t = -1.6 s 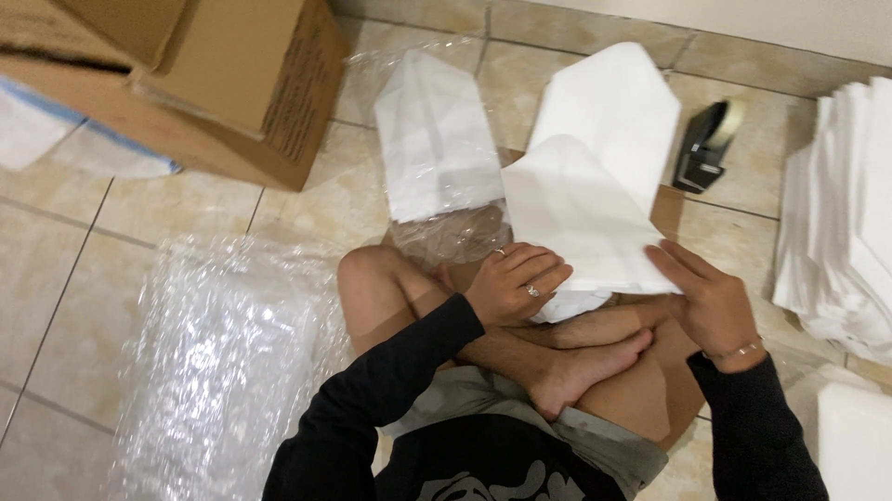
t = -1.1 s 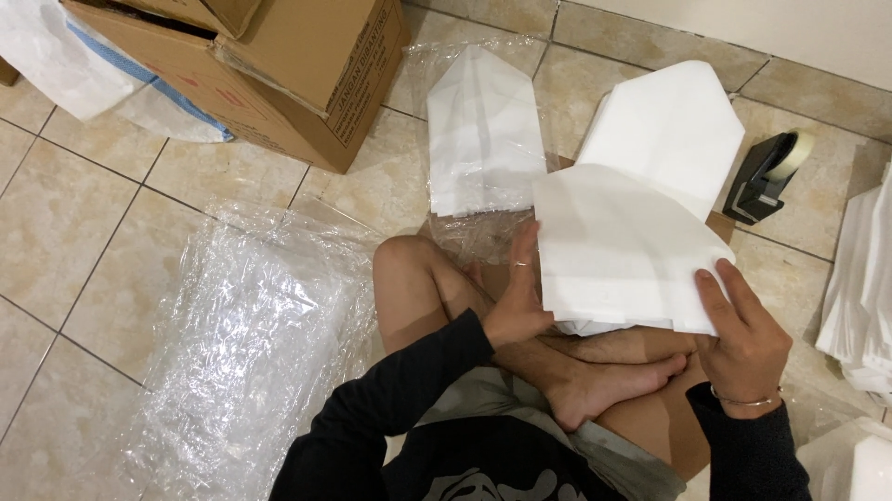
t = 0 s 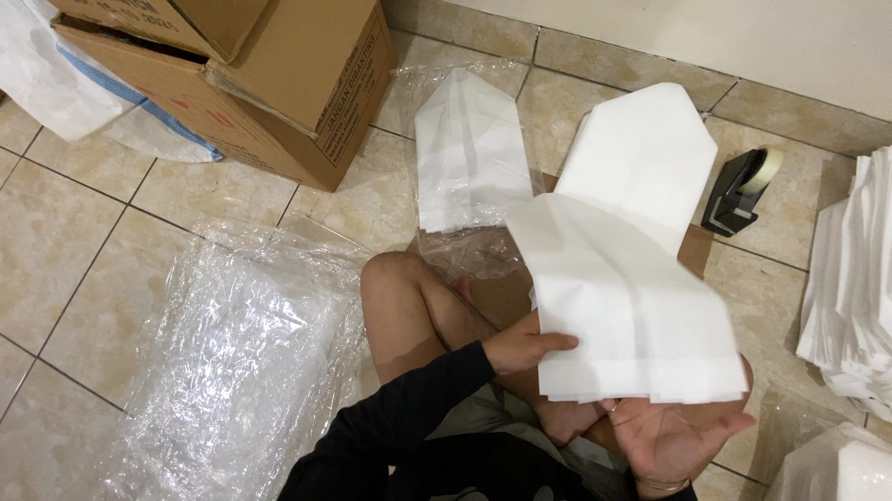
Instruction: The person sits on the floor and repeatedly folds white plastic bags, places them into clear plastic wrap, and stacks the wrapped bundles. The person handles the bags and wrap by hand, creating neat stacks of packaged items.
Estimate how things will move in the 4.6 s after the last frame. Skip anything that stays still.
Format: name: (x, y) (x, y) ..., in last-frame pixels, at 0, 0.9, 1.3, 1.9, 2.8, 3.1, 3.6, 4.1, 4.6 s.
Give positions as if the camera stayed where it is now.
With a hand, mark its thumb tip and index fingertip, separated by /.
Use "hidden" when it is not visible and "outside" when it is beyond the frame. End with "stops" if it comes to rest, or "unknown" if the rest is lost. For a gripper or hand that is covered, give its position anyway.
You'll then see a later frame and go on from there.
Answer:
folded white bag bundle: (627, 306) (586, 311) (592, 386) (500, 288) (471, 165) (465, 148) stops
clear plastic sleeve with white bags: (468, 167) (468, 167) (471, 163) (475, 156) (465, 148) stops
left hand: (575, 342)/(585, 323) (534, 356)/(546, 339) (459, 259)/(476, 244) (460, 246)/(491, 227) (479, 244)/(489, 225) (484, 236)/(483, 227) (481, 222)/(492, 209) (476, 218)/(487, 213) (481, 226)/(486, 225)
right hand: (747, 417)/(685, 330) (620, 386)/(618, 359) (642, 444)/(640, 435) (524, 349)/(524, 335) (488, 226)/(485, 220) (477, 207)/(468, 208) (492, 201)/(473, 208) (506, 215)/(480, 226) (486, 227)/(489, 224)

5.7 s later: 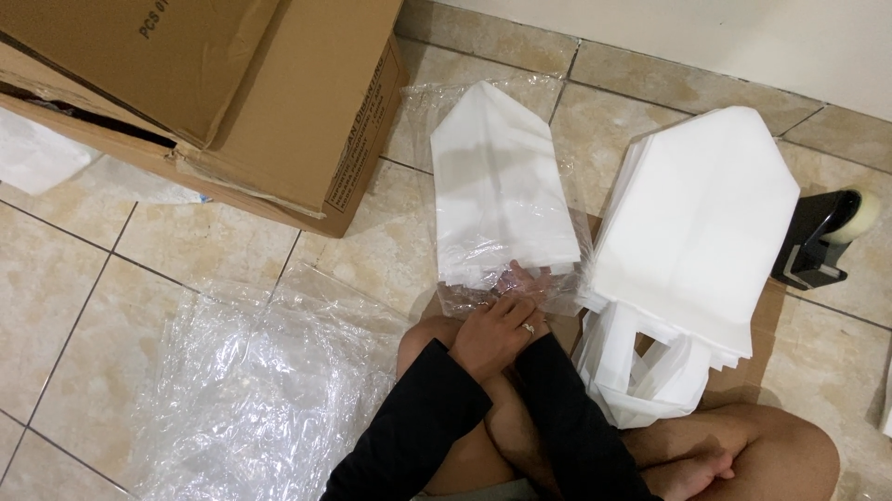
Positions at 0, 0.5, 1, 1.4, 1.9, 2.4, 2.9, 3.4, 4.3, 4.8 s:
folded white bag bundle: (700, 220) (700, 220) (700, 220) (700, 220) (700, 220) (693, 230) (709, 232) (720, 226) (730, 245) (736, 258)
clear plastic sleeve with white bags: (499, 192) (500, 213) stops
left hand: (531, 320)/(533, 320) (460, 359)/(450, 337) (422, 420)/(417, 397) (423, 414)/(419, 412) (665, 341)/(651, 304) (654, 301)/(628, 273) (661, 311)/(643, 283) (650, 329)/(679, 303) (697, 362)/(702, 331) (681, 334)/(695, 325)
right hand: (524, 251)/(519, 273) (521, 287)/(536, 271) (538, 310)/(548, 296) (575, 338)/(573, 322) (746, 340)/(760, 335) (739, 340)/(756, 333) (784, 343)/(794, 336) (804, 346)/(807, 336) (769, 366)/(790, 358) (807, 383)/(834, 373)

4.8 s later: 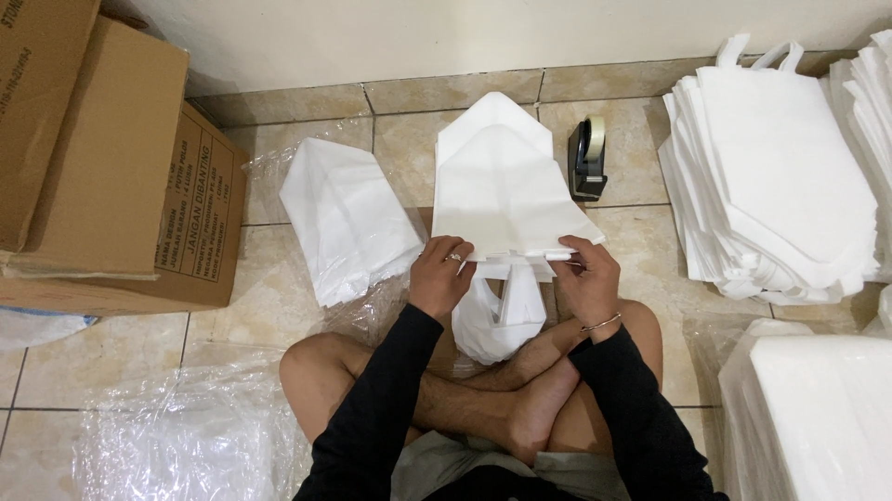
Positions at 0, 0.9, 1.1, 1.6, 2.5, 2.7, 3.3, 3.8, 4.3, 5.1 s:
folded white bag bundle: (506, 195) (515, 234) (510, 232) (511, 229) (501, 228) (499, 229) (508, 229) stops
left hand: (473, 262)/(471, 250) (482, 322)/(447, 286) (481, 302)/(450, 279) (501, 300)/(471, 264) (508, 266)/(514, 269) (514, 266)/(513, 269) (532, 269)/(534, 262) stops
right hand: (552, 257)/(562, 242) (549, 293)/(559, 281) (544, 293)/(553, 282) (558, 282)/(590, 257) (535, 269)/(532, 258) (537, 268)/(534, 260) (541, 271)/(539, 268) (549, 261)/(542, 256) stops

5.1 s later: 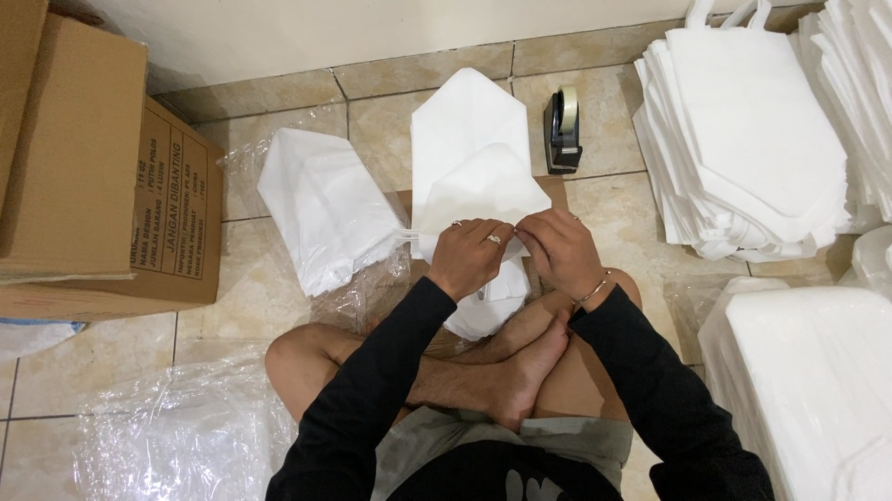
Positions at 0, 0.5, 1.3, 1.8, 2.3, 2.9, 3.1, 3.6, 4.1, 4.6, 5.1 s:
left hand: (505, 236)/(512, 233) (507, 235)/(511, 231) (508, 236)/(513, 231) (512, 233)/(511, 231) (512, 238)/(514, 235) (453, 242)/(453, 227) (454, 238)/(454, 232) (468, 239)/(470, 236) stops
right hand: (520, 233)/(516, 228) (523, 231)/(518, 232) (525, 232)/(518, 231) (527, 234)/(525, 234) (528, 233)/(525, 233) (548, 217)/(545, 218) (543, 219)/(542, 219) (477, 236)/(472, 230) (483, 235)/(480, 234) stops

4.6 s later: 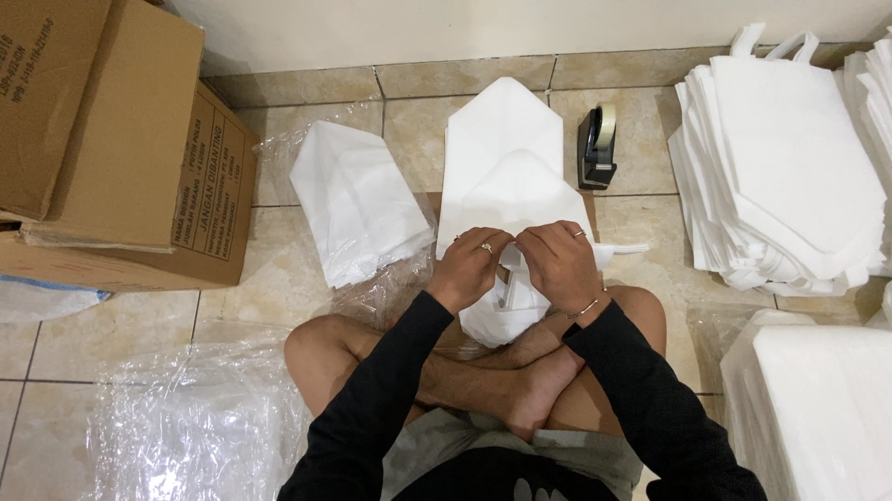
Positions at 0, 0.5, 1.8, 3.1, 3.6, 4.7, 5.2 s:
folded white bag bundle: (521, 206) (521, 204) (523, 207) (534, 220) (529, 245) (469, 386) (406, 354)
clear plastic sleeve with white bags: (357, 214) (357, 214) (357, 214) (357, 214) (357, 214) (344, 203) (344, 200)
left hand: (503, 246)/(511, 242) (505, 248)/(511, 243) (512, 246)/(515, 245) (514, 275)/(517, 274) (537, 334)/(534, 327) (383, 281)/(383, 264) (370, 280)/(394, 255)
right hand: (518, 242)/(516, 242) (519, 244)/(517, 243) (526, 241)/(522, 238) (641, 274)/(622, 284) (577, 294)/(577, 284) (537, 430)/(538, 399) (461, 396)/(470, 370)

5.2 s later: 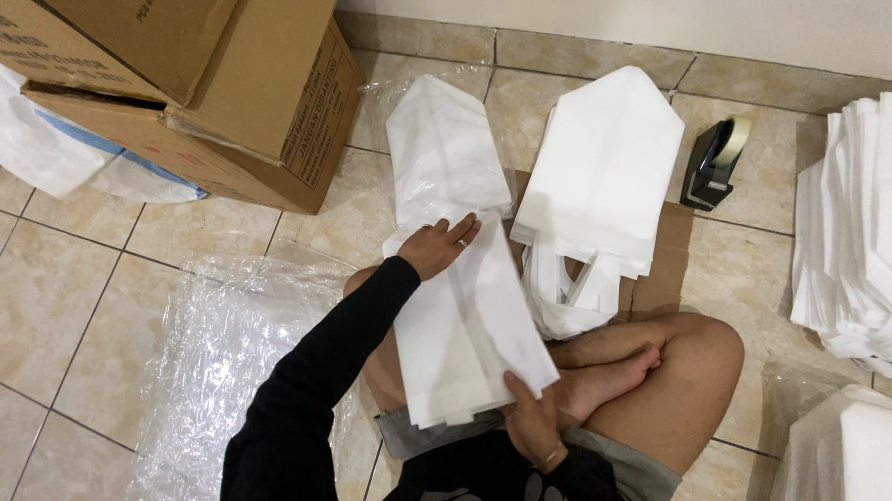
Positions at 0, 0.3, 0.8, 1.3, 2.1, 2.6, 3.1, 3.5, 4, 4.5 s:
folded white bag bundle: (464, 317) (455, 308) (460, 267) (446, 172) (429, 126) (428, 135) (430, 142) (426, 136) (425, 133) (432, 140)
clear plastic sleeve with white bags: (442, 153) (439, 149) (438, 155) (435, 145) (417, 111) (412, 119) (410, 120) (402, 112) (402, 112) (416, 124)
left hand: (444, 239)/(475, 220) (439, 232)/(477, 209) (443, 244)/(476, 221) (448, 245)/(478, 218) (454, 242)/(467, 231) (458, 246)/(469, 233) (455, 247)/(466, 234) (443, 234)/(451, 226) (448, 239)/(449, 240) (457, 255)/(465, 249)
right hand: (509, 372)/(522, 351) (506, 364)/(507, 352) (504, 326)/(510, 314) (474, 237)/(481, 224) (438, 195)/(457, 205) (447, 235)/(438, 203) (450, 248)/(441, 217) (443, 238)/(437, 208) (435, 238)/(434, 203) (465, 262)/(455, 235)

